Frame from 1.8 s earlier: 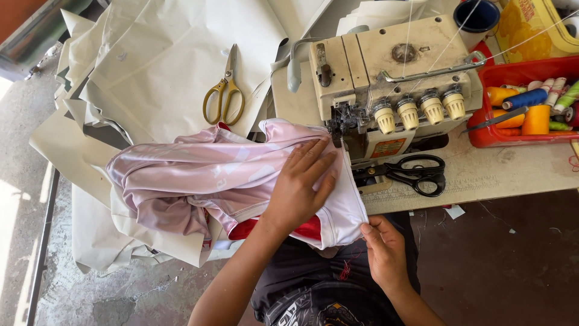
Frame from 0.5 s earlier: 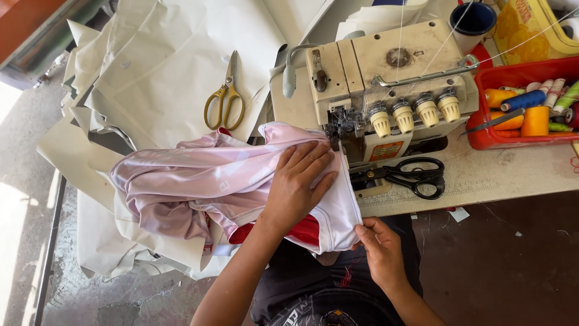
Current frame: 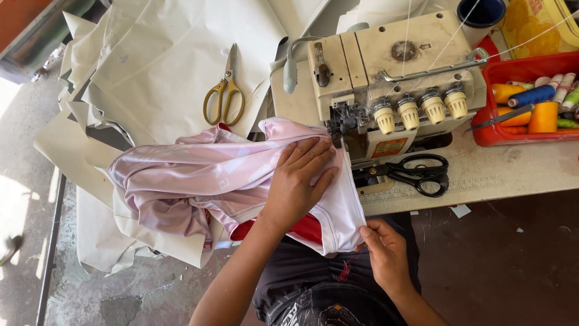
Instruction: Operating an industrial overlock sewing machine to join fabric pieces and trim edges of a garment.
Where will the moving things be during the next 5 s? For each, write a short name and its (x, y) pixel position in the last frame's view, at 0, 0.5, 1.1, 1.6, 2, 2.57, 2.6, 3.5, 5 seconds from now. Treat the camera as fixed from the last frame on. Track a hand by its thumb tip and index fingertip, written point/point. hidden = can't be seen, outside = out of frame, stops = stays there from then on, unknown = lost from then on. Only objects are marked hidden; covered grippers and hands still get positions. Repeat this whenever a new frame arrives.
pink, white and red jersey: (237, 181) (236, 180) (226, 170) (235, 176) (241, 181) (239, 181) (239, 181) (242, 182) (249, 200)
left hand: (335, 169)/(333, 154) (329, 157)/(332, 142) (314, 122)/(319, 109) (329, 172)/(328, 154) (325, 169)/(327, 151) (321, 143)/(324, 126) (320, 141)/(323, 124) (318, 147)/(327, 135) (331, 176)/(334, 158)
right hand: (364, 231)/(357, 233) (364, 224)/(357, 224) (357, 197)/(352, 199) (364, 237)/(354, 238) (359, 233)/(352, 236) (359, 209)/(354, 213) (359, 207)/(353, 211) (352, 199)/(350, 203) (362, 227)/(355, 231)

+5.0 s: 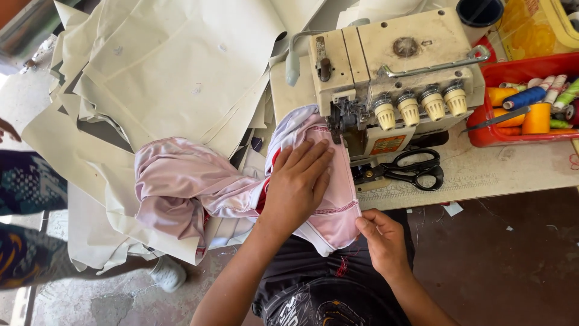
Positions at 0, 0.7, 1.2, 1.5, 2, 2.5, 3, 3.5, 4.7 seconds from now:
pink, white and red jersey: (246, 192) (234, 182) (231, 180) (229, 171) (236, 172) (238, 173) (238, 171) (242, 178) (240, 174)
left hand: (330, 168)/(333, 150) (319, 118)/(321, 103) (299, 83)/(298, 79) (275, 179)/(256, 143) (313, 172)/(317, 150) (323, 162)/(330, 148) (316, 135)/(327, 123) (327, 162)/(332, 152) (335, 209)/(348, 174)
right hand: (359, 221)/(352, 224) (354, 185)/(349, 188) (354, 172)/(349, 176) (353, 190)/(349, 196) (356, 213)/(351, 219) (359, 213)/(352, 218) (355, 198)/(348, 202) (349, 204)/(345, 205) (351, 190)/(345, 190)

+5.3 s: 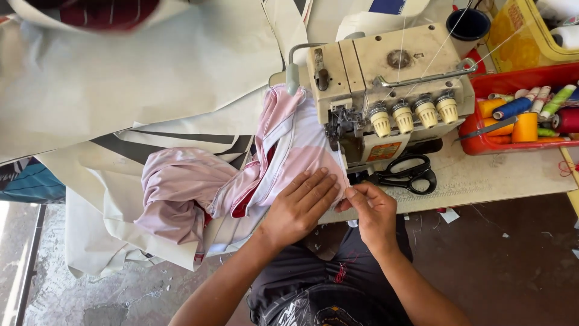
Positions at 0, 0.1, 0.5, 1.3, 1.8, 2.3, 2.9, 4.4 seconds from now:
pink, white and red jersey: (240, 186) (238, 183) (237, 182) (232, 184) (225, 181) (227, 190) (223, 194) (220, 198)
black-handled scissors: (398, 177) (398, 177) (398, 177) (398, 177) (378, 180) (390, 183) (356, 207) (401, 190)
left hand: (327, 204)/(341, 187) (326, 200)/(340, 183) (321, 184)/(334, 173) (315, 155)/(326, 142) (309, 135)/(313, 118) (296, 156)/(292, 138) (301, 158)/(289, 147) (223, 240)/(227, 232)
right hand: (347, 189)/(341, 198) (348, 186)/(343, 195) (345, 175)/(342, 184) (375, 176)/(374, 188) (419, 188)/(402, 169) (433, 194)/(411, 175) (381, 219)/(363, 241) (426, 214)/(417, 187)

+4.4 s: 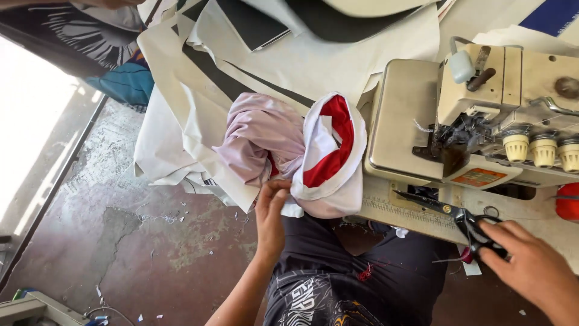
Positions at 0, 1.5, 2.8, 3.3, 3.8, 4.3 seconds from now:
black-handled scissors: (461, 218) (452, 196) (452, 196) (452, 196) (452, 196) (437, 192)
left hand: (283, 193)/(288, 188) (314, 202)/(320, 195) stops
right hand: (481, 251)/(479, 222) (446, 224)/(462, 224) outside/(520, 318) (478, 263)/(510, 255) (495, 261)/(492, 250) (438, 204)/(440, 183)

